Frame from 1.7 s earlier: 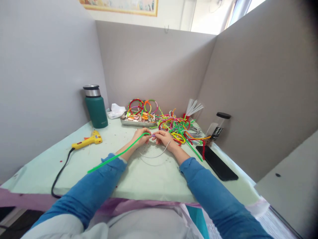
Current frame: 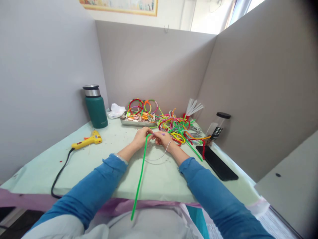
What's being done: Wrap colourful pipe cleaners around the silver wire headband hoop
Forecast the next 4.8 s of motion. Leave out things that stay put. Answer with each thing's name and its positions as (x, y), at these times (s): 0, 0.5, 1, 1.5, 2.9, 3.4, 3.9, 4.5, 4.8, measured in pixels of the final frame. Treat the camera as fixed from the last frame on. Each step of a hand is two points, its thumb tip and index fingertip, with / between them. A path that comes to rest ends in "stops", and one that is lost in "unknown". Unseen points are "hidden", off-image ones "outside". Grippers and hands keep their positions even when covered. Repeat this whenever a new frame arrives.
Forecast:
green pipe cleaner: (142, 169) (136, 170) (126, 156) (142, 168) (144, 121) (147, 122) (144, 122) (144, 122) (147, 123)

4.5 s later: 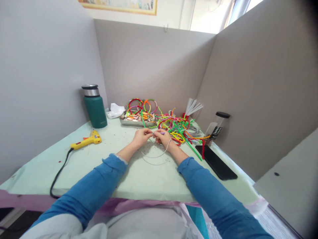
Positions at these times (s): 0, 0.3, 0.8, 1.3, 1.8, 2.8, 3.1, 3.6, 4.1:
green pipe cleaner: (143, 122) (146, 123) (149, 124) (165, 116) (172, 124) (174, 123) (175, 120) (138, 134) (129, 131)
silver wire headband hoop: (155, 157) (154, 157) (155, 161) (155, 162) (151, 148) (153, 149) (155, 152) stops
left hand: (153, 134)/(152, 135) (154, 134)/(153, 135) (156, 133)/(156, 133) (157, 133)/(155, 133) (151, 129)/(148, 130) (153, 135)/(152, 135) (155, 136)/(152, 135) (151, 129)/(150, 132) (155, 131)/(153, 134)

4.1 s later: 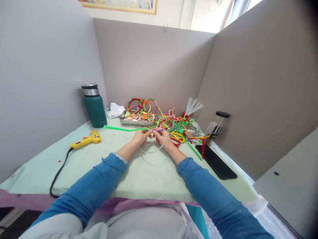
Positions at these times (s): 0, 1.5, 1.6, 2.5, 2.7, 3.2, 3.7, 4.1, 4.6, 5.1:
green pipe cleaner: (129, 131) (154, 110) (149, 109) (152, 141) (164, 140) (162, 156) (167, 134) (168, 125) (139, 109) (145, 112)
silver wire headband hoop: (153, 152) (155, 149) (155, 145) (157, 147) (156, 148) (156, 148) (157, 150) (157, 151) (156, 145) (156, 144)
left hand: (155, 131)/(153, 133) (154, 135)/(151, 139) (155, 135)/(151, 139) (156, 137)/(153, 140) (154, 137)/(152, 140) (152, 137)/(152, 138) (152, 136)/(151, 138) (153, 136)/(152, 138) (154, 134)/(152, 139) (154, 134)/(151, 138)
right hand: (152, 131)/(152, 132) (154, 134)/(155, 137) stops

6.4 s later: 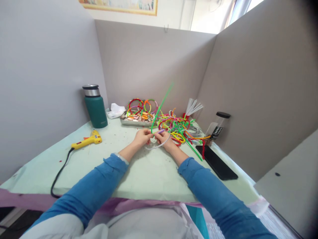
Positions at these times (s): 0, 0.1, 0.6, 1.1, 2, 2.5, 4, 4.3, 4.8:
green pipe cleaner: (158, 110) (145, 108) (148, 111) (150, 113) (145, 124) (147, 123) (145, 126) (145, 128) (145, 130)

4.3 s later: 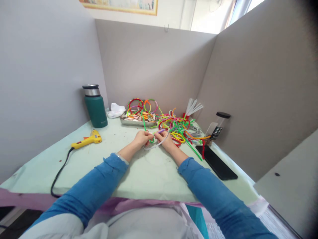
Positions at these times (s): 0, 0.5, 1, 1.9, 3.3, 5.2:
green pipe cleaner: (145, 127) (145, 130) (141, 127) (139, 128) (139, 131) (142, 137)
left hand: (155, 136)/(153, 139) (156, 136)/(153, 141) (154, 135)/(153, 139) (153, 135)/(152, 139) (154, 141)/(153, 140) (151, 124)/(153, 140)

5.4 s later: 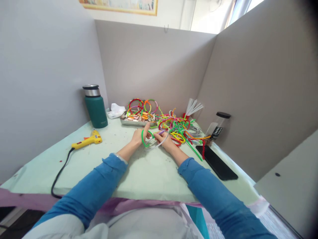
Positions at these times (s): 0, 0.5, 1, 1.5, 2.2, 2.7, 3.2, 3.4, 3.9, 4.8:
green pipe cleaner: (143, 138) (153, 155) (147, 153) (145, 153) (145, 153) (145, 153) (147, 151) (147, 148) (144, 150) (144, 150)
silver wire headband hoop: (158, 145) (158, 150) (156, 142) (156, 143) (157, 146) (157, 147) (157, 147) (157, 144) (157, 147) (155, 156)
left hand: (148, 123)/(151, 137) (157, 133)/(152, 136) (156, 136)/(152, 141) (156, 135)/(151, 141) (157, 135)/(153, 137) (157, 134)/(153, 137) (156, 134)/(153, 138) stops

